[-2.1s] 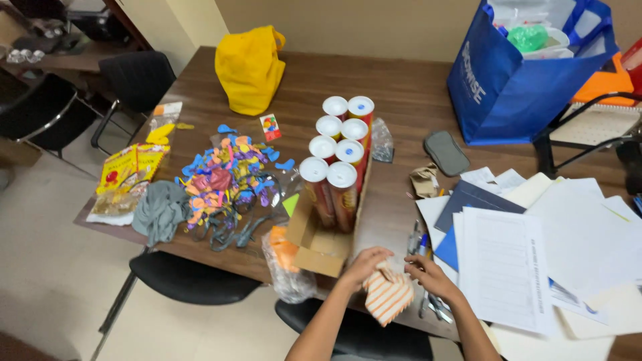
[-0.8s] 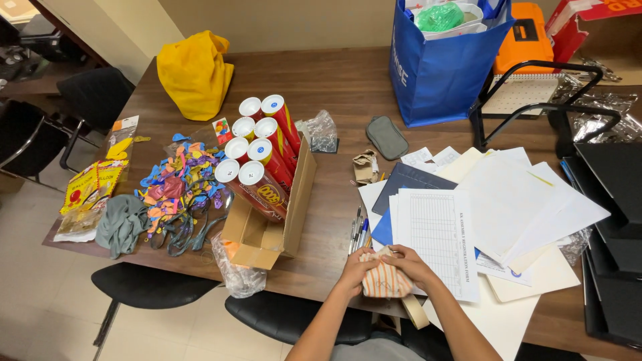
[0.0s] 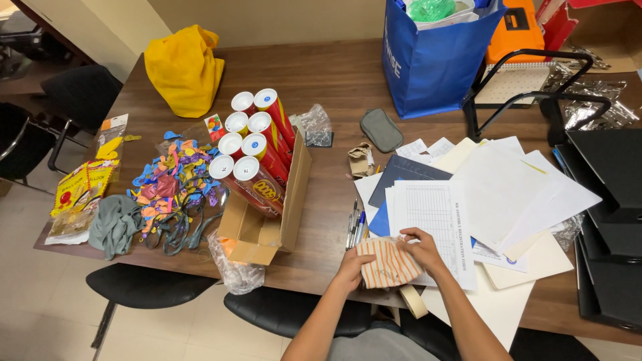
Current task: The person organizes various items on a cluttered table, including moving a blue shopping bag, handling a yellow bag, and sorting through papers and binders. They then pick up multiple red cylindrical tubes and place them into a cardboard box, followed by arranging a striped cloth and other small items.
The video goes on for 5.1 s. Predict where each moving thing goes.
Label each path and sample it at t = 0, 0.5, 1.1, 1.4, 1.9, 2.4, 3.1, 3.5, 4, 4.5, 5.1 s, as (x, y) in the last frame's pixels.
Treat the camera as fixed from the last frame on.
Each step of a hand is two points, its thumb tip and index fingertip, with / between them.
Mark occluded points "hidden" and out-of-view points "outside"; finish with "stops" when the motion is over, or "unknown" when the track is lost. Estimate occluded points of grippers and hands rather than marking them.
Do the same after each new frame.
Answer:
orange-and-white striped cloth pouch: (388, 263) (371, 260) (405, 267) (458, 269) (454, 278) (457, 280) (394, 272) (344, 271) (312, 263) (320, 256) (324, 261)
printed table form sheets: (433, 229) (426, 231) (430, 233) (426, 235) (427, 235) (425, 239) stops
cardboard box of red tubes: (264, 204) (264, 204) (264, 204) (264, 204) (264, 204) (264, 204) (264, 204) (264, 204) (271, 217) (276, 213) (278, 215)
left hand: (373, 254)/(375, 244) (353, 241)/(362, 240) (384, 256)/(384, 247) (384, 266)/(375, 249) (385, 265)/(375, 248) (384, 267)/(377, 250) (384, 264)/(384, 259) (250, 239)/(247, 235) (246, 239)/(236, 227) (249, 237)/(252, 229) (247, 238)/(249, 229)
right hand: (399, 243)/(400, 234) (428, 238)/(440, 231) (404, 257)/(399, 244) (447, 244)/(465, 244) (439, 259)/(472, 256) (443, 264)/(466, 258) (396, 256)/(388, 245) (328, 243)/(335, 250) (299, 240)/(309, 237) (310, 234)/(320, 230) (313, 238)/(323, 235)

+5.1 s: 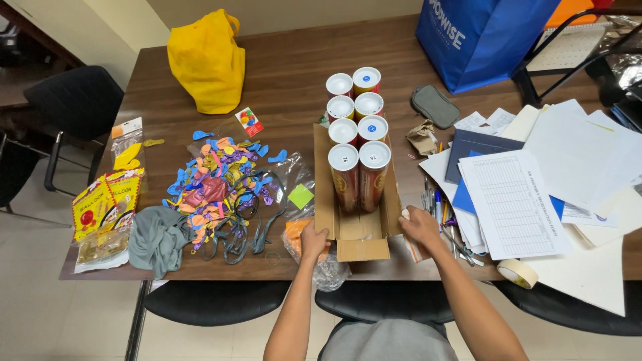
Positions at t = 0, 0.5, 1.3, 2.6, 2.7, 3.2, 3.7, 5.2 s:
orange-and-white striped cloth pouch: (414, 241) (425, 244) (398, 242) (463, 262) (463, 260) (451, 260) (425, 258) (411, 252)
printed table form sheets: (513, 205) (513, 205) (513, 205) (502, 210) (501, 209) (504, 212) (496, 207) (487, 207)
left hand: (326, 227)/(324, 218) (385, 237)/(386, 231) (400, 243)/(393, 240) (461, 244)/(451, 245) (461, 244)/(452, 244) (444, 242)/(439, 242) (414, 246)/(409, 247) (449, 239)/(441, 232)
right hand: (400, 218)/(406, 215) (428, 225)/(428, 218) (490, 237)/(481, 232) (520, 244)/(529, 239) (518, 246)/(526, 240) (527, 236)/(524, 227) (525, 230)/(521, 222) (569, 198)/(610, 206)

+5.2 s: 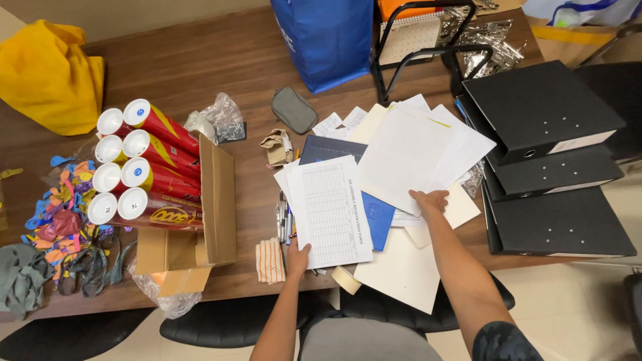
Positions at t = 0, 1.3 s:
stack of blank white sheets: (419, 155) (425, 175)
right hand: (410, 192)/(448, 194) (431, 207)/(438, 206)

